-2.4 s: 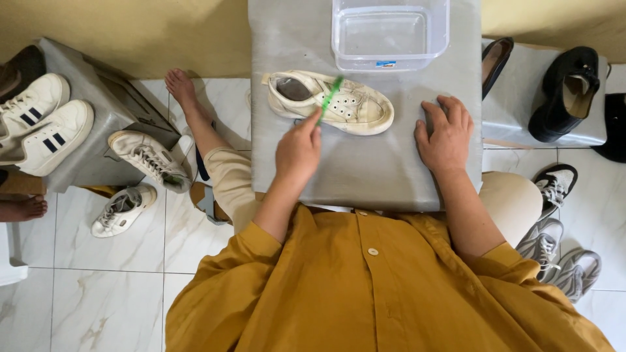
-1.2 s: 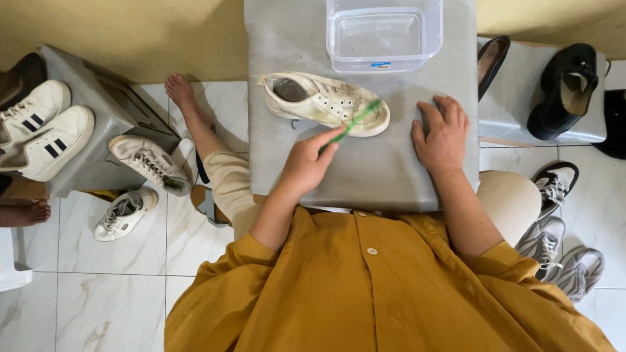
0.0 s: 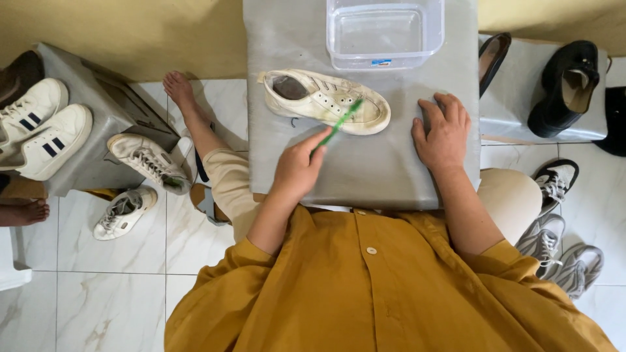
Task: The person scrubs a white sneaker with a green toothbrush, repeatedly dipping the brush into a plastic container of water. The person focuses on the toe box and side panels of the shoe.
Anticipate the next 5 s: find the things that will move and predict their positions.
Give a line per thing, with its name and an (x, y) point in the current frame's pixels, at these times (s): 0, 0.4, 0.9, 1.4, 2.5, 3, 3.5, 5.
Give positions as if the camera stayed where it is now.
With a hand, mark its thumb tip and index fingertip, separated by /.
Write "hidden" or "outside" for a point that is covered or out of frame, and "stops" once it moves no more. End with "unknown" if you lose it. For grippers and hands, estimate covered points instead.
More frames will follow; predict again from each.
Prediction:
green toothbrush: (341, 121) (340, 123) (348, 122) (355, 130) (358, 28) (356, 26) (350, 1) (331, 105)
left hand: (322, 154)/(332, 131) (323, 151)/(333, 128) (331, 149)/(341, 130) (336, 155)/(349, 136) (327, 47)/(339, 51) (319, 38)/(333, 46) (330, 41)/(339, 8) (315, 137)/(322, 115)

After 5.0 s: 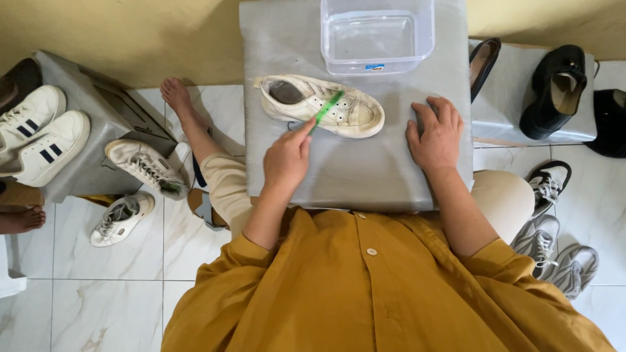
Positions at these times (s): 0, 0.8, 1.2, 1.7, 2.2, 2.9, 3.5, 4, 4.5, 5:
green toothbrush: (325, 110) (338, 120) (338, 117) (341, 129) (351, 143) (360, 137) (322, 133) (317, 128) (325, 133) (321, 136)
left hand: (310, 141)/(317, 119) (316, 144)/(325, 127) (317, 144)/(327, 125) (318, 155)/(331, 137) (327, 166)/(341, 148) (337, 163)/(349, 143) (300, 161)/(309, 140) (296, 156)/(305, 135) (304, 160)/(312, 140) (300, 165)/(310, 144)

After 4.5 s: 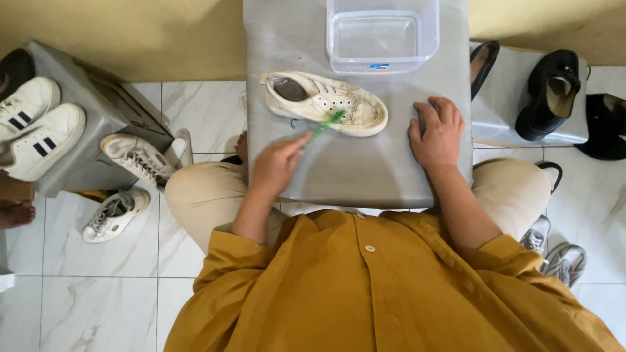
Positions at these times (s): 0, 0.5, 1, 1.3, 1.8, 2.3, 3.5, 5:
green toothbrush: (324, 126) (320, 128) (326, 134) (301, 114) (314, 125) (317, 127) (298, 112) (300, 110)
left hand: (301, 153)/(310, 133) (298, 157)/(309, 137) (303, 161)/(313, 142) (278, 147)/(286, 124) (292, 156)/(301, 134) (295, 156)/(304, 136) (279, 144)/(285, 123) (282, 143)/(287, 120)

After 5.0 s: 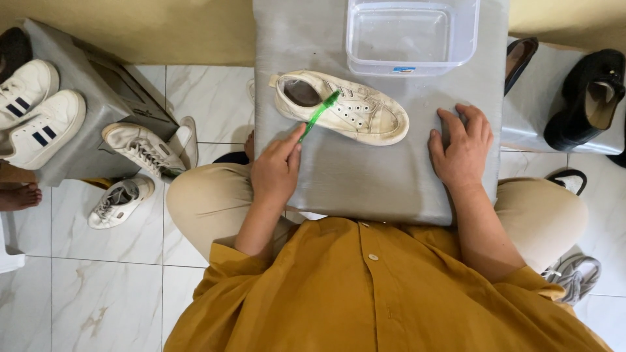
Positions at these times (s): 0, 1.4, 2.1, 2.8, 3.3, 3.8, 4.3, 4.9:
green toothbrush: (318, 113) (317, 112) (350, 136) (314, 109) (347, 131) (344, 126) (316, 107) (295, 96)
dirty white laceless sneaker: (340, 107) (340, 107) (340, 107) (340, 107) (340, 107) (340, 107) (340, 107) (317, 98)
left hand: (296, 148)/(304, 125) (293, 146)/(302, 124) (324, 164)/(336, 145) (292, 142)/(301, 119) (323, 157)/(335, 138) (318, 154)/(331, 134) (296, 140)/(305, 118) (279, 129)/(286, 107)

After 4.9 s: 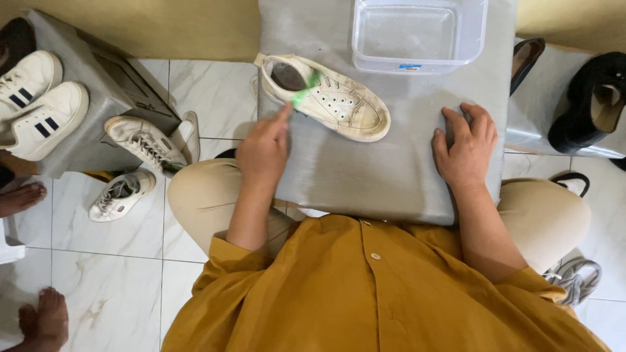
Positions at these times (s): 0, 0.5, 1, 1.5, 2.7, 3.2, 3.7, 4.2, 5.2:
green toothbrush: (301, 95) (342, 120) (347, 122) (356, 126) (374, 139) (369, 134) (369, 132) (355, 126) (358, 139)
left hand: (284, 128)/(292, 106) (319, 147)/(329, 125) (325, 148)/(336, 127) (332, 151)/(342, 132) (344, 156)/(357, 143) (342, 156)/(353, 139) (343, 155)/(354, 138) (332, 152)/(343, 132) (329, 163)/(342, 145)
right hand: (439, 131)/(447, 112) (439, 133)/(448, 112) (439, 133)/(447, 114) (440, 132)/(447, 113) (439, 132)/(447, 112) (440, 132)/(449, 112) (441, 133)/(450, 113) (443, 127)/(449, 112) (543, 138)/(552, 120)

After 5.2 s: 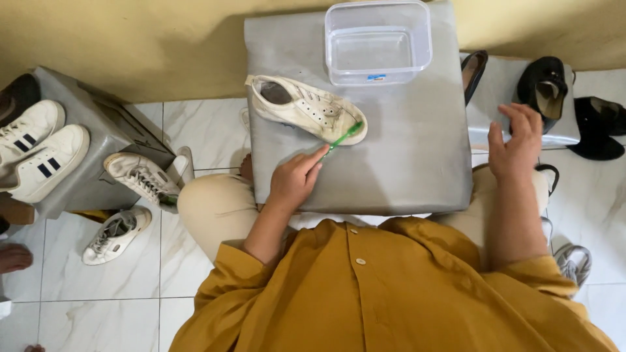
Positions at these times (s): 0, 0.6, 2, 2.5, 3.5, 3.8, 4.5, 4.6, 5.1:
green toothbrush: (340, 140) (327, 126) (326, 126) (325, 127) (313, 123) (325, 137) (327, 151) (318, 137) (312, 133)
left hand: (317, 165)/(326, 147) (310, 157)/(314, 137) (314, 156)/(317, 135) (313, 155)/(317, 135) (302, 150)/(306, 131) (314, 158)/(318, 141) (310, 167)/(320, 151) (305, 159)/(310, 140) (300, 153)/(306, 138)
right hand: (497, 123)/(501, 108) (419, 152)/(426, 119) (417, 144)/(436, 109) (417, 145)/(432, 112) stops

